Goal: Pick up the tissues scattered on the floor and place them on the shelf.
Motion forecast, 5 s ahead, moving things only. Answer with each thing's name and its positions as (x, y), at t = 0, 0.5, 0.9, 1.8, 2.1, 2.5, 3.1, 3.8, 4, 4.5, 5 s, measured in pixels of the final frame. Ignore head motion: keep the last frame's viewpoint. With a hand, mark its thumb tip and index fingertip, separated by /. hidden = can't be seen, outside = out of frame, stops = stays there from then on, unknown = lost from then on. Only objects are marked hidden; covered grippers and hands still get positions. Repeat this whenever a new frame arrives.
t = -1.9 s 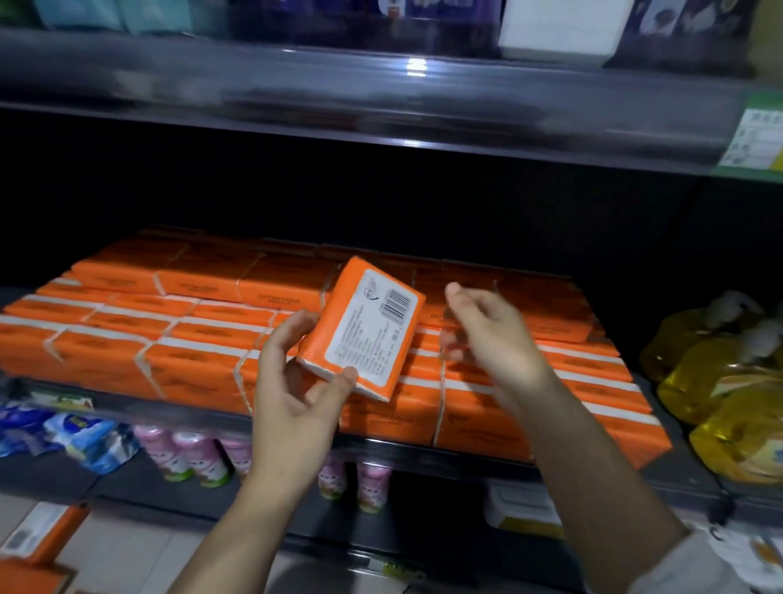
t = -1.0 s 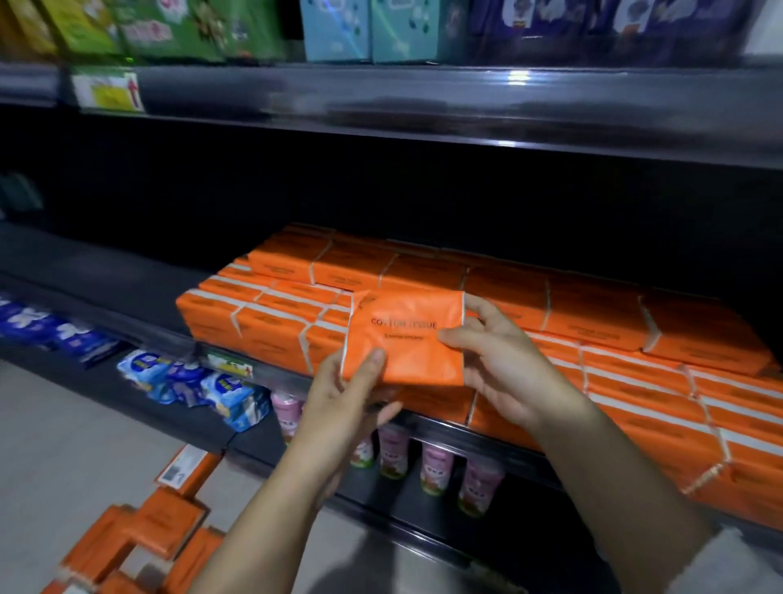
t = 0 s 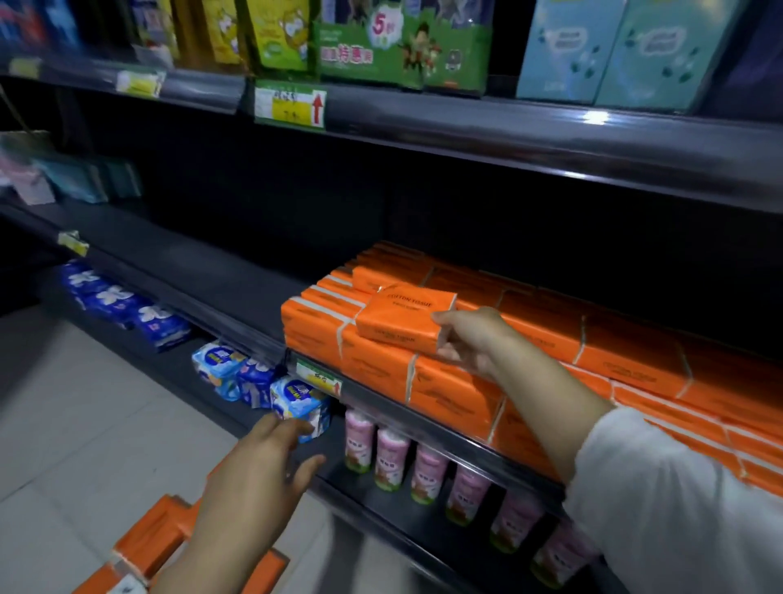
orange tissue pack: (266, 572) (266, 572) (266, 572) (266, 572) (199, 535) (198, 519) (263, 481) (435, 399) (474, 366) (480, 376) (525, 349)
orange tissue pack: hidden hidden outside outside outside outside (195, 489) (360, 462) (381, 419) (380, 405) (350, 384)
left hand: (326, 459)/(318, 431) (270, 479)/(260, 469) (177, 506)/(166, 492) outside/(200, 562) outside/(192, 583) outside/(181, 580) (180, 510)/(186, 489) (314, 463)/(327, 443) (270, 438)/(279, 371) (367, 410)/(338, 384) (326, 394)/(295, 375)
right hand: (431, 319)/(437, 319) (435, 311)/(443, 330) (293, 501)/(302, 503) (264, 570)/(281, 547) (252, 584)/(263, 573) (261, 558)/(266, 543) (336, 453)/(322, 464) (426, 382)/(401, 379) (456, 361)/(440, 351) (478, 367)/(467, 370) (542, 349)/(542, 351)

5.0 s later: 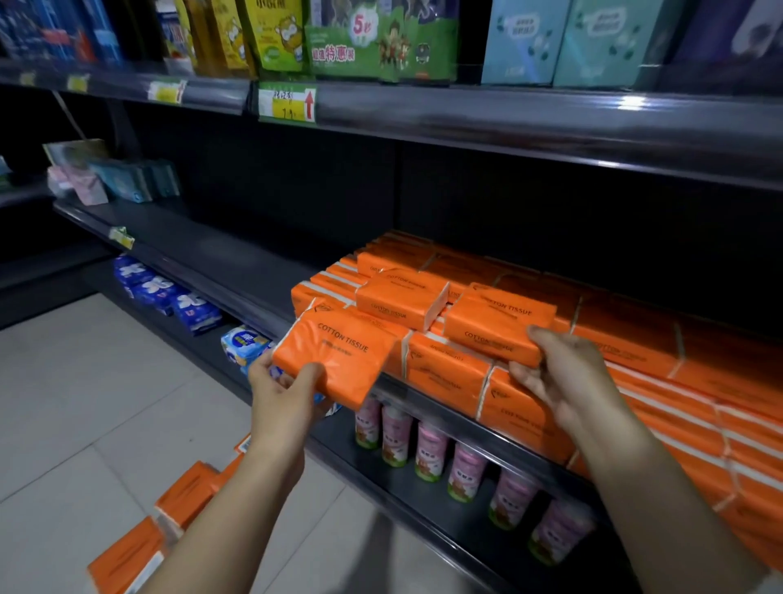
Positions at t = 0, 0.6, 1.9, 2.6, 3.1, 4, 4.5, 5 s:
orange tissue pack: (499, 323) (476, 322) (488, 321) (481, 316) (478, 317) (471, 319) stops
orange tissue pack: (334, 352) (370, 354) (596, 364) (574, 352) (574, 353) (566, 348) (576, 358) (576, 358)
left hand: (319, 363)/(292, 347) (352, 370)/(328, 346) (479, 397)/(479, 356) (490, 354)/(495, 318) (492, 349)/(500, 307) (437, 332)/(410, 287) (297, 421)/(288, 398) (125, 537)/(115, 525)
right hand: (524, 326)/(529, 330) (500, 322)/(515, 332) (617, 350)/(637, 357) (563, 378)/(613, 345) (562, 378)/(611, 347) (554, 368)/(575, 323) (391, 412)/(392, 374) (262, 498)/(269, 461)

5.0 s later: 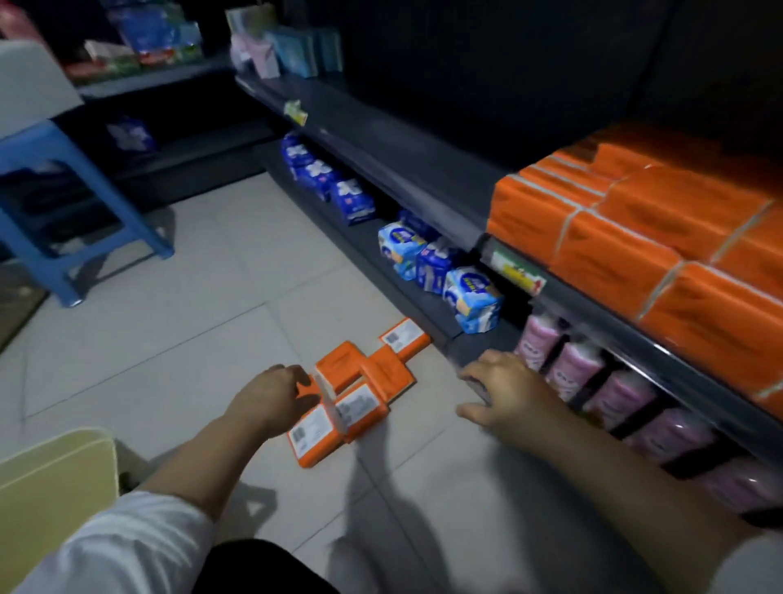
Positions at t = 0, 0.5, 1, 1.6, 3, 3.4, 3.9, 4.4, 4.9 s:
orange tissue pack: (360, 409) (360, 409) (358, 405) (377, 410) (757, 489) outside outside outside outside
orange tissue pack: (314, 434) (315, 424) (323, 432) (345, 450) (720, 352) (745, 331) outside outside outside
left hand: (318, 394)/(308, 381) (316, 432)/(305, 400) (327, 430)/(321, 393) (341, 449)/(337, 425) (769, 448)/(715, 320) (753, 338)/(735, 278) outside outside outside
right hand: (450, 404)/(452, 368) (403, 418)/(413, 405) (371, 412)/(371, 414) (386, 424)/(388, 415) outside/(766, 378) outside unknown

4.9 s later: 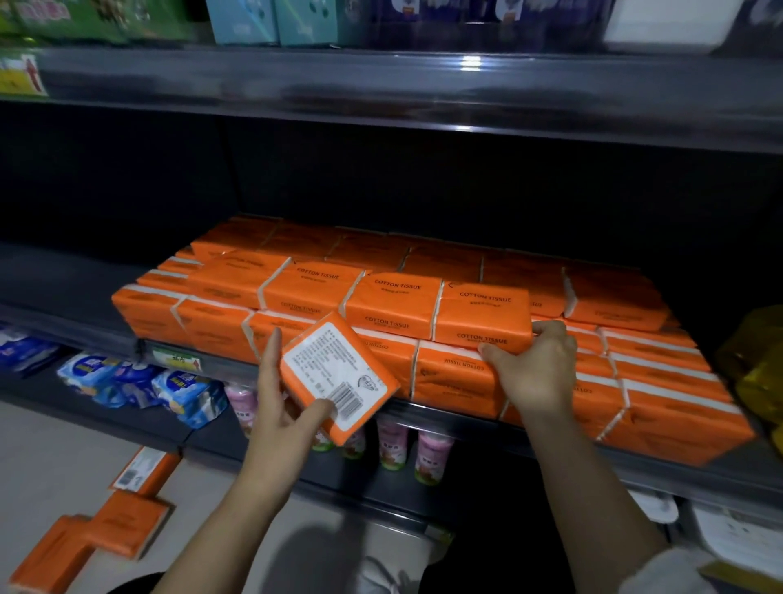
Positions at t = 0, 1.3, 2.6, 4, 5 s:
orange tissue pack: (339, 376) (516, 329) (590, 335) (576, 342) hidden
left hand: (329, 398)/(278, 327) (470, 393)/(457, 318) (467, 333)/(468, 286) (178, 467)/(173, 453) outside
right hand: (482, 340)/(530, 323) (556, 326)/(547, 326) (633, 339)/(636, 337) (322, 405)/(319, 372) (142, 523)/(150, 502)

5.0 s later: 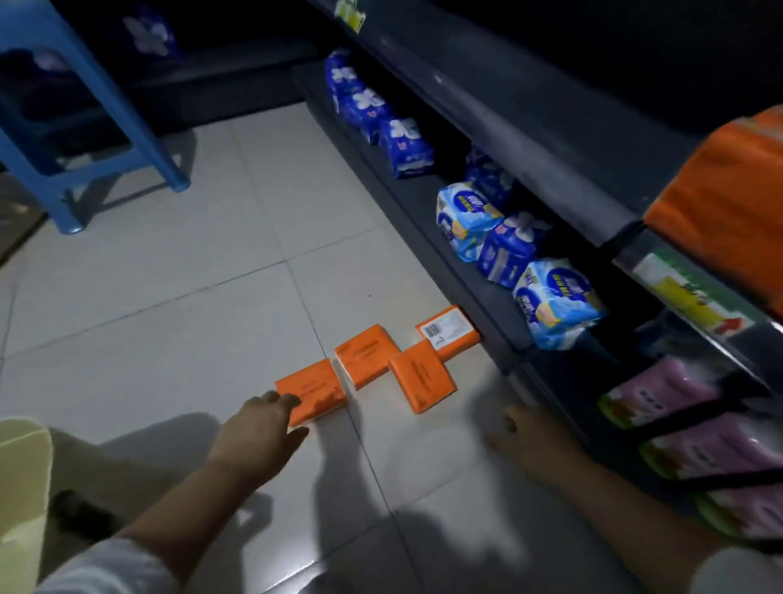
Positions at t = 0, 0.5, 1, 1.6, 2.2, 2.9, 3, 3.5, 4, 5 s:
orange tissue pack: (422, 375) (420, 374) (419, 384) (503, 446) outside hidden outside outside hidden outside
orange tissue pack: (311, 391) (311, 390) (326, 402) (403, 410) outside outside outside outside hidden hidden
left hand: (308, 422)/(300, 393) (289, 413)/(272, 388) (326, 421)/(301, 407) (401, 429)/(386, 388) outside outside outside outside unknown
right hand: (480, 431)/(508, 428) (431, 392)/(447, 389) (420, 403)/(435, 392) (520, 430)/(516, 398) outside unknown

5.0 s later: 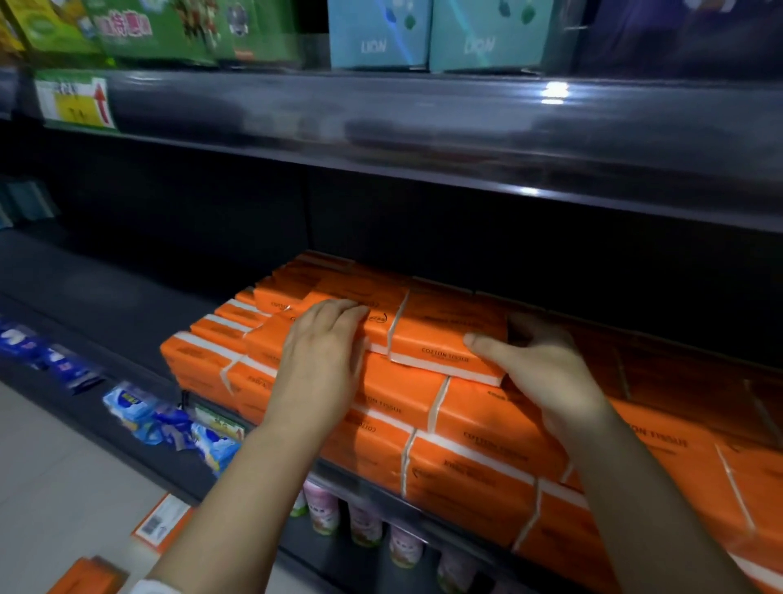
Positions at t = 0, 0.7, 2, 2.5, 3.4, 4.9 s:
orange tissue pack: (450, 334) (445, 328) (431, 352) hidden hidden hidden
orange tissue pack: (86, 578) (86, 578) (86, 578) (86, 578) outside (72, 571)
orange tissue pack: (164, 522) (164, 522) (164, 522) (164, 522) (158, 525) (128, 568)
left hand: (361, 340)/(361, 309) (364, 345)/(360, 304) outside outside outside (22, 547)/(84, 551)
right hand: (458, 334)/(491, 312) (443, 371)/(492, 285) (170, 587)/(168, 512) outside (135, 588)/(150, 537) (180, 574)/(135, 542)

